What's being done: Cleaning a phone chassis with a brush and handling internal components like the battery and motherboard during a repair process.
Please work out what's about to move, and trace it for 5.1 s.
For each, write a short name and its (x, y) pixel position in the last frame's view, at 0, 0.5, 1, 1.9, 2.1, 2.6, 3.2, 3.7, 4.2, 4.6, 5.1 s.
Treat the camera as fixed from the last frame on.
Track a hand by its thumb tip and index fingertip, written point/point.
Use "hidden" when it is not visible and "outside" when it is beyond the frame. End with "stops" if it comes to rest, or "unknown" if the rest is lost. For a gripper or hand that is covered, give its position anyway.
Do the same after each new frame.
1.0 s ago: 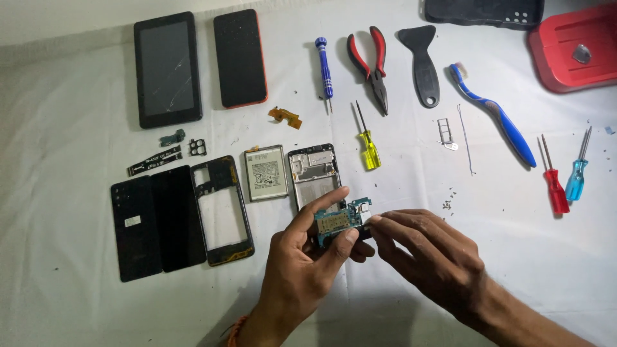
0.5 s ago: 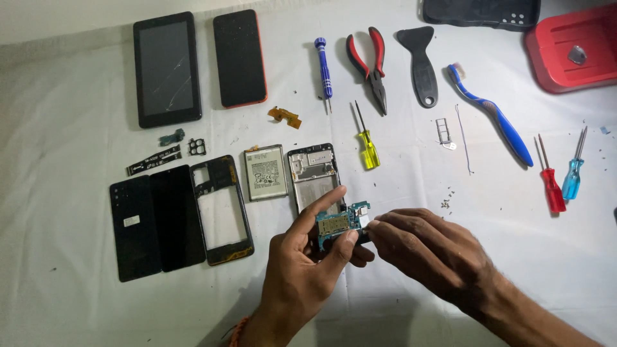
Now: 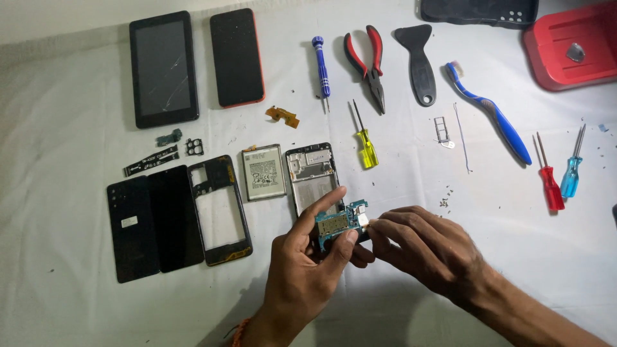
teal phone motherboard: (340, 223) (342, 222) (340, 222) (314, 203) (315, 203) (384, 265) (393, 274) (394, 288) stops
small square camera module: (363, 220) (365, 220) (371, 233) (380, 251) (380, 255) (423, 194) (409, 232) (374, 241) (371, 257) (370, 263) (361, 254)
left hand: (354, 235)/(344, 187) (354, 234)/(344, 187) (353, 234)/(342, 185) (324, 210)/(316, 199) (325, 210)/(316, 199) (388, 269)/(395, 246) (390, 273)/(392, 245) (356, 257)/(359, 227) (364, 268)/(373, 235) (372, 280)/(377, 251) (363, 270)/(361, 245)
right hand: (367, 233)/(376, 224) (367, 231)/(377, 224) (372, 230)/(374, 224) (377, 257)/(381, 253) (383, 263)/(385, 258) (430, 202)/(426, 185) (419, 249)/(410, 224) (386, 250)/(372, 234) (382, 261)/(381, 252) (385, 263)/(391, 247) (372, 268)/(379, 256)

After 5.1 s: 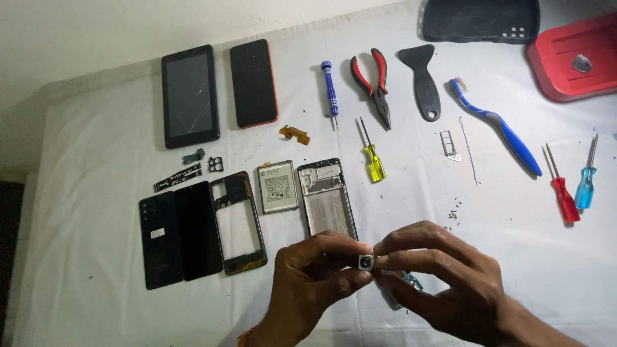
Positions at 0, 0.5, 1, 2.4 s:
small square camera module: (365, 261) (375, 272) (376, 276) (381, 269)
left hand: (368, 277)/(366, 253) (375, 287)/(371, 262) (378, 290)/(375, 263) (377, 281)/(376, 258)
right hand: (375, 275)/(380, 262) (382, 278)/(385, 269) (388, 280)/(382, 274) (388, 270)/(398, 265)

